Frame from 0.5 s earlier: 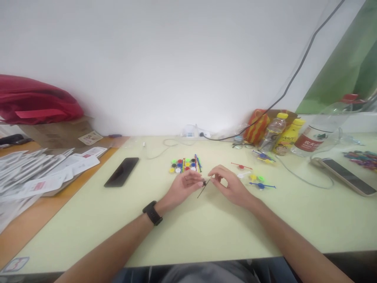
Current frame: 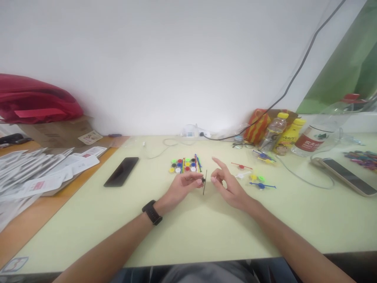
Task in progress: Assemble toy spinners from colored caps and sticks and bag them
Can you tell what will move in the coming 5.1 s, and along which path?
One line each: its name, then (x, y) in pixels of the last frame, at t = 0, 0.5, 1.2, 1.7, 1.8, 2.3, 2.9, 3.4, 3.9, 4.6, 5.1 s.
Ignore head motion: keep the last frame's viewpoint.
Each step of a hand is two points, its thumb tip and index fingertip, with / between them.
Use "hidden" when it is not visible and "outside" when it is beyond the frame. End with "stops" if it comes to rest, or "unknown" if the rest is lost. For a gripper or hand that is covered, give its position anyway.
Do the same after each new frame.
right hand: (214, 180)/(212, 161) (218, 174)/(227, 192) (209, 182)/(210, 183) (213, 180)/(212, 186) (214, 178)/(219, 196) (208, 184)/(206, 177) (211, 181)/(215, 185) (211, 183)/(208, 167) (213, 180)/(223, 193) (208, 184)/(209, 179) (214, 180)/(213, 179)

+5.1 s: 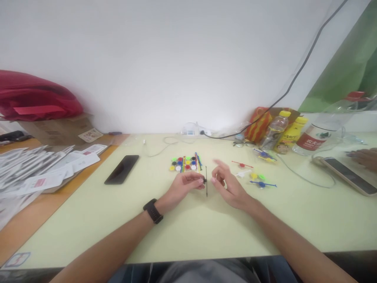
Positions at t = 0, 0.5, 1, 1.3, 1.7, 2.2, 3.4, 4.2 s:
right hand: (214, 179)/(213, 178) (208, 183)/(212, 185) (214, 179)/(212, 163) (213, 177)/(213, 182) (213, 179)/(209, 169) (209, 181)/(214, 182) (208, 183)/(202, 177) (208, 183)/(203, 170)

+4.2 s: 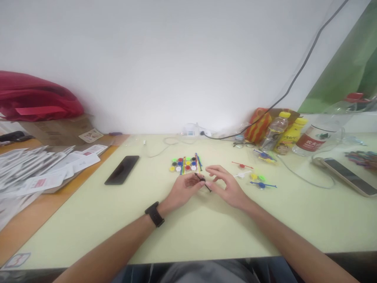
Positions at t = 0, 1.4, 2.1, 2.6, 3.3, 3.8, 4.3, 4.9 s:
black toy spinner: (203, 182) (195, 184) (194, 184) (194, 185) (206, 184) (232, 166) (237, 171) (236, 170)
left hand: (206, 183)/(205, 179) (198, 180)/(200, 183) (195, 186)/(195, 191) (196, 188)/(193, 193) (203, 181)/(208, 178) (205, 185)/(207, 184) (207, 187)/(208, 189) (208, 189)/(208, 191)
right hand: (209, 183)/(203, 170) (207, 195)/(195, 188) (207, 195)/(197, 189) (205, 198)/(197, 193) (209, 189)/(204, 186) (232, 167)/(227, 168) (240, 170)/(235, 175) (243, 175)/(243, 168)

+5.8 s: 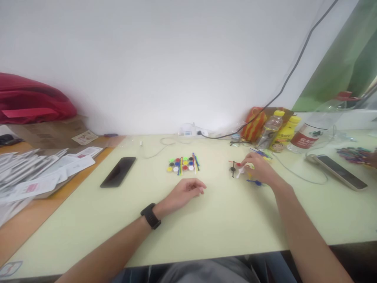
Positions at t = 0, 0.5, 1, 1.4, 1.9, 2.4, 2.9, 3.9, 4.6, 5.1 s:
red toy spinner: (239, 165) (239, 165) (239, 165) (239, 165) (238, 165) (239, 165) (239, 164) (240, 166) (238, 165) (232, 169)
white toy spinner: (242, 170) (240, 169) (239, 170) (241, 170) (241, 171) (242, 171) (243, 172) (243, 172) (241, 177) (244, 184)
right hand: (247, 167)/(242, 167) (233, 170)/(242, 171) (234, 173)/(240, 169) (239, 173)/(240, 170) (237, 171)/(238, 173) (240, 171)/(240, 172) (235, 166)/(236, 160) (244, 157)/(241, 158) (233, 170)/(233, 167) (229, 174)/(228, 174)

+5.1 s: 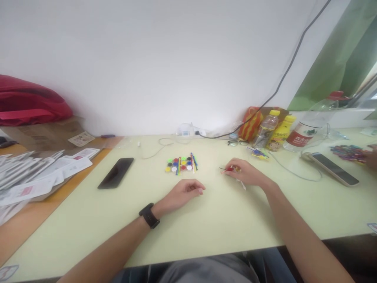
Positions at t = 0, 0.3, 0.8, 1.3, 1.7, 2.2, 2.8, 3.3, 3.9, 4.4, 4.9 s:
black toy spinner: (227, 171) (224, 181) (224, 181) (219, 183) stops
red toy spinner: (230, 168) (215, 176) stops
white toy spinner: (242, 182) (238, 180) (238, 180) (226, 187) stops
yellow toy spinner: (245, 175) (245, 175) (245, 175) (223, 178) stops
green toy spinner: hidden hidden (253, 175) (228, 181) stops
blue toy spinner: (255, 181) (255, 181) (260, 182) (233, 188) stops
clear plastic bag: hidden hidden hidden hidden hidden (234, 128) (202, 193) (199, 187) (198, 175) (195, 166) (199, 175)
left hand: (204, 191)/(205, 192) (205, 190)/(205, 192) (205, 190)/(205, 192) (204, 192)/(204, 180) (203, 190)/(204, 183) (201, 188)/(204, 183) (192, 174)/(196, 172) (191, 172)/(193, 176) (187, 167)/(189, 167) (178, 163)/(174, 158) (203, 195)/(188, 156)
right hand: (227, 173)/(226, 173) (233, 163)/(229, 163) (251, 181)/(246, 174) (229, 179)/(223, 175) (236, 142)/(234, 139) (238, 126)/(235, 122) (212, 175)/(213, 168) (214, 164)/(218, 168) (209, 173)/(207, 167) (215, 165)/(210, 155) (213, 165)/(208, 158)

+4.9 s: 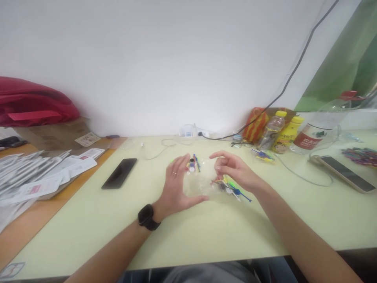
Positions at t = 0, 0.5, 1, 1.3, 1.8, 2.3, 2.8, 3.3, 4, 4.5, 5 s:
clear plastic bag: (201, 178) (205, 183) (202, 179) (202, 180) (207, 180) (211, 182) (207, 179) (201, 171) (201, 169) (209, 174) (211, 174)
left hand: (206, 198)/(191, 157) (204, 198)/(200, 164) (198, 189)/(197, 160) (198, 188)/(199, 160) (201, 191)/(205, 165) (202, 194)/(208, 168) (200, 194)/(201, 162) (197, 185)/(190, 158) (195, 180)/(192, 166) (199, 187)/(195, 164) (190, 173)/(193, 168)
right hand: (216, 168)/(211, 160) (215, 172)/(209, 160) (212, 167)/(214, 163) (211, 167)/(211, 170) (211, 169)/(200, 180) (204, 174)/(193, 183) (213, 168)/(199, 169) (220, 160)/(205, 160) (227, 152)/(206, 162) (236, 167)/(202, 162) (236, 167)/(200, 160)

